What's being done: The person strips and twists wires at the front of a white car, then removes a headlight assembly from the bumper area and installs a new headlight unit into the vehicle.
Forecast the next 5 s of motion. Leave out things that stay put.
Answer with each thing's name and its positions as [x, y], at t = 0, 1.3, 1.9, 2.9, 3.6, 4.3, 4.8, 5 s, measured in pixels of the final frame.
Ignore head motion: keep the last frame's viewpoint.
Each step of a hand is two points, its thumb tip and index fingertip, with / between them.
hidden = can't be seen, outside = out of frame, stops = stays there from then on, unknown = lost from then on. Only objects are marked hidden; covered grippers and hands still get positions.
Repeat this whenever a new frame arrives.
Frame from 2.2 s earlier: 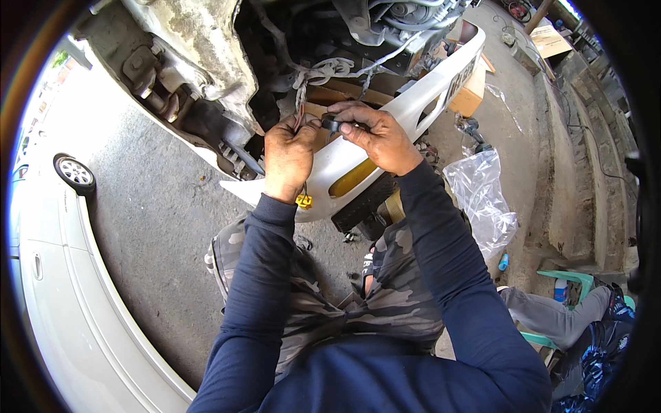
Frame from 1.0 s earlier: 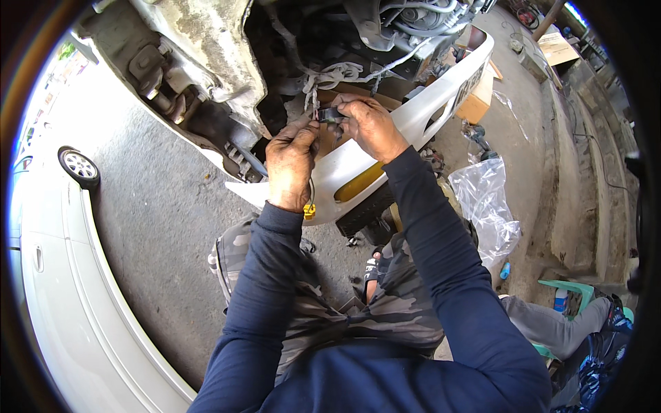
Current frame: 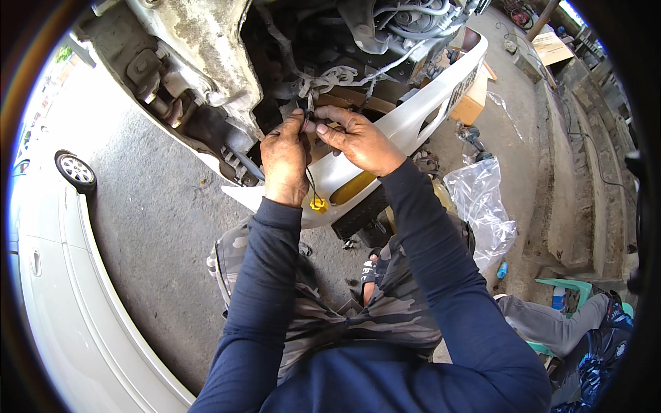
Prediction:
black electrical tape roll: [302, 117] [336, 114] [320, 118] [308, 128] [318, 132] [322, 153] [337, 162] [325, 154]
wire harness with yellow connector: [308, 126] [310, 123] [310, 124] [317, 144] [330, 150] [331, 160] [328, 162] [335, 167]
left hand: [296, 112]/[307, 126] [310, 121]/[312, 129] [298, 112]/[311, 132] [321, 152]/[323, 145] [328, 162]/[325, 150] [328, 168]/[324, 166] [326, 172]/[325, 173] [335, 175]/[330, 179]
right hand: [316, 129]/[311, 117] [340, 108]/[335, 105] [320, 117]/[315, 115] [312, 128]/[318, 125] [332, 133]/[333, 122] [334, 158]/[332, 148] [337, 160]/[337, 156] [343, 164]/[343, 153]

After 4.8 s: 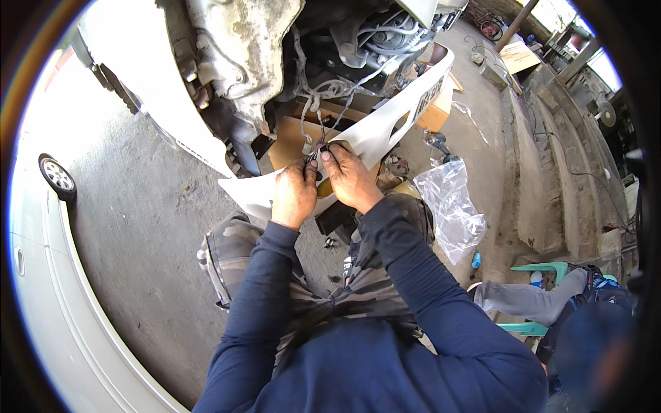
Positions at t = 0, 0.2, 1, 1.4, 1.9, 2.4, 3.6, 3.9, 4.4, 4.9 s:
black electrical tape roll: [323, 154] [314, 145] [312, 146] [338, 164] [315, 160] [343, 173] [335, 160] [332, 189] [310, 177] [314, 185]
wire harness with yellow connector: [315, 155] [321, 159] [326, 164] [330, 160] [330, 176] [333, 166] [332, 168] [327, 168] [319, 178] [325, 172]
left hand: [314, 163]/[312, 166] [322, 165]/[316, 170] [325, 175]/[321, 178] [319, 180]/[320, 179] [329, 187]/[328, 185] [326, 180]/[322, 177] [329, 185]/[327, 187] [321, 187]/[319, 186] [317, 200]/[315, 203] [326, 205]/[324, 202]
right hand: [324, 152]/[323, 150] [330, 153]/[329, 145] [323, 150]/[326, 142] [337, 166]/[335, 163] [313, 144]/[311, 151] [347, 177]/[344, 175] [320, 162]/[334, 155] [333, 193]/[332, 188] [316, 178]/[319, 178] [315, 176]/[324, 170]

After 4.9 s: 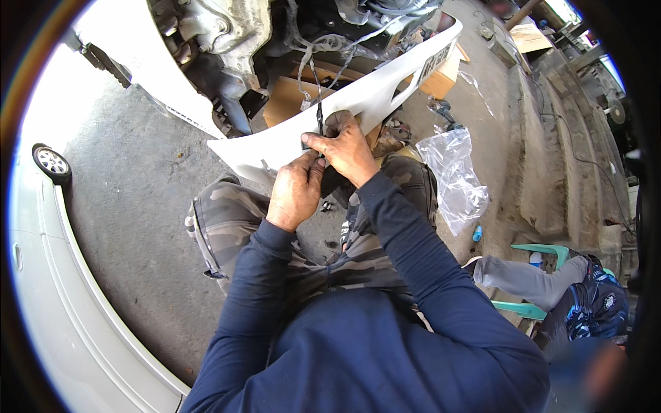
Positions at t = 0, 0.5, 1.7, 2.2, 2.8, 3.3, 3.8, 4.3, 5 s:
black electrical tape roll: [308, 142] [307, 144] [316, 158] [313, 151] [310, 155] [319, 160] [336, 175] [418, 159] hidden
wire harness with yellow connector: [320, 129] [321, 127] [318, 128] [315, 117] [312, 116] [312, 115] [313, 114] [307, 113] [308, 107]
left hand: [320, 163]/[318, 160] [322, 167]/[318, 166] [314, 167]/[308, 170] [305, 163]/[302, 163] [300, 158]/[295, 162] [307, 148]/[305, 157] [308, 145]/[300, 157] [310, 142]/[308, 148] [292, 180]/[277, 164]
right hand: [309, 133]/[320, 127] [323, 153]/[321, 147] [322, 162]/[324, 160] [321, 152]/[317, 154] [304, 154]/[306, 151] [310, 175]/[312, 142] [322, 193]/[328, 172] [410, 164]/[409, 160] [394, 230]/[397, 232]

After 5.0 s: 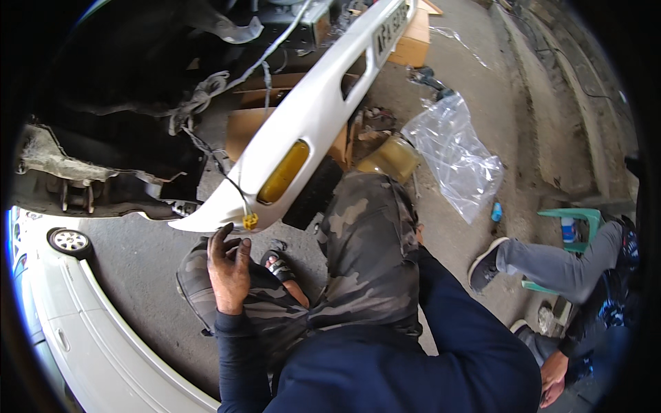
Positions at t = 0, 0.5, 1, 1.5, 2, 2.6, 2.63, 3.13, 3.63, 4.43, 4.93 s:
white bumper with yellow fog light: [318, 109] [319, 107] [319, 107] [320, 111] [323, 109] [325, 104] [324, 103] [323, 105] [320, 107] [323, 96] [325, 91]
open brown cardboard box: [263, 124] [263, 124] [265, 120] [266, 125] [266, 127] [265, 127] [263, 127] [265, 126] [265, 126] [344, 154] [356, 152]
left hand: [247, 242]/[231, 227] [210, 226]/[189, 208] [233, 202]/[209, 193] [248, 206]/[220, 193] [244, 210]/[217, 196] [244, 207]/[215, 198] [244, 207]/[215, 197] [241, 203]/[212, 193] [240, 200]/[210, 190] [237, 191]/[212, 186] [236, 188]/[213, 187]
right hand: [402, 229]/[407, 230] [397, 172]/[392, 163] [344, 135]/[345, 133] [343, 139]/[352, 137] [349, 144]/[353, 143] [348, 136]/[348, 125] [349, 135]/[348, 125] [342, 126]/[337, 122] [348, 137]/[343, 135] [353, 140]/[363, 140] [368, 152]/[375, 149]

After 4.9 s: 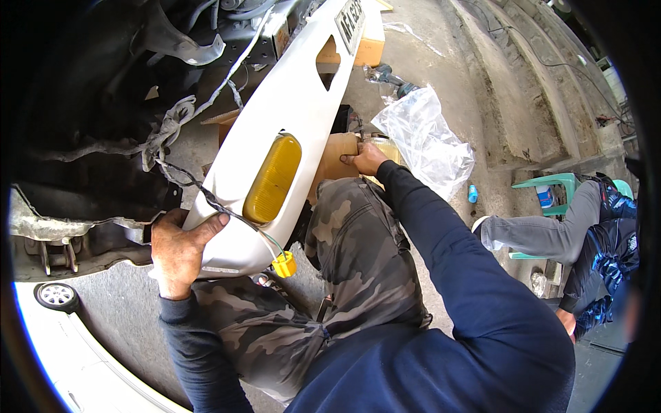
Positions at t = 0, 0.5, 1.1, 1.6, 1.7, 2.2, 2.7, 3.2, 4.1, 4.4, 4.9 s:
white bumper with yellow fog light: [293, 103] [294, 101] [297, 101] [298, 100] [295, 101] [296, 95] [296, 86] [295, 92] [291, 100] stops
black headlight assembly: [346, 119] [346, 119] [342, 119] [354, 123] [356, 123] [362, 121] [374, 129] [425, 133] [433, 143] [430, 151] [429, 150]
left hand: [223, 217]/[196, 220] [220, 218]/[192, 218] [221, 223]/[195, 223] [218, 222]/[195, 222] [217, 222]/[194, 221] [209, 221]/[187, 220] [178, 206]/[169, 202] [179, 211]/[171, 202] [184, 221]/[172, 209] [189, 219]/[170, 205] [200, 214]/[191, 216]
right hand: [341, 158]/[347, 154] [355, 146]/[351, 139] [327, 136]/[338, 135] [360, 136]/[352, 128] [364, 134]/[362, 128] [375, 123]/[374, 124] [401, 137]/[400, 136] [474, 161]/[471, 157] [452, 170]/[449, 171] [442, 184]/[439, 182] [359, 127]/[342, 128]

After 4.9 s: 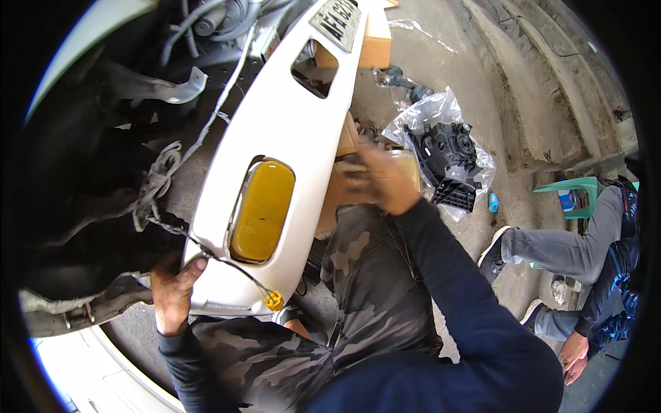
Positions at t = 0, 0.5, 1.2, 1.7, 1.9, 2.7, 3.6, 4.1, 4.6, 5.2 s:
white bumper with yellow fog light: [286, 124] [294, 121] [297, 127] [296, 127] [299, 130] [296, 133] [295, 136] [300, 128] stops
left hand: [202, 261]/[196, 257] [216, 251]/[200, 251] [234, 257]/[208, 252] [235, 256]/[206, 249] [240, 256]/[213, 250] [243, 256]/[210, 248] [253, 271]/[222, 254] [258, 273]/[225, 256] [244, 267]/[222, 248] [250, 265]/[227, 241]
right hand: [367, 149]/[350, 149] [336, 134]/[318, 146] [334, 140]/[316, 152] [331, 140]/[312, 149] [336, 140]/[315, 148] [327, 141]/[311, 145] [327, 136]/[310, 140] [331, 136]/[313, 141] [321, 139]/[308, 146] [321, 138]/[312, 143]

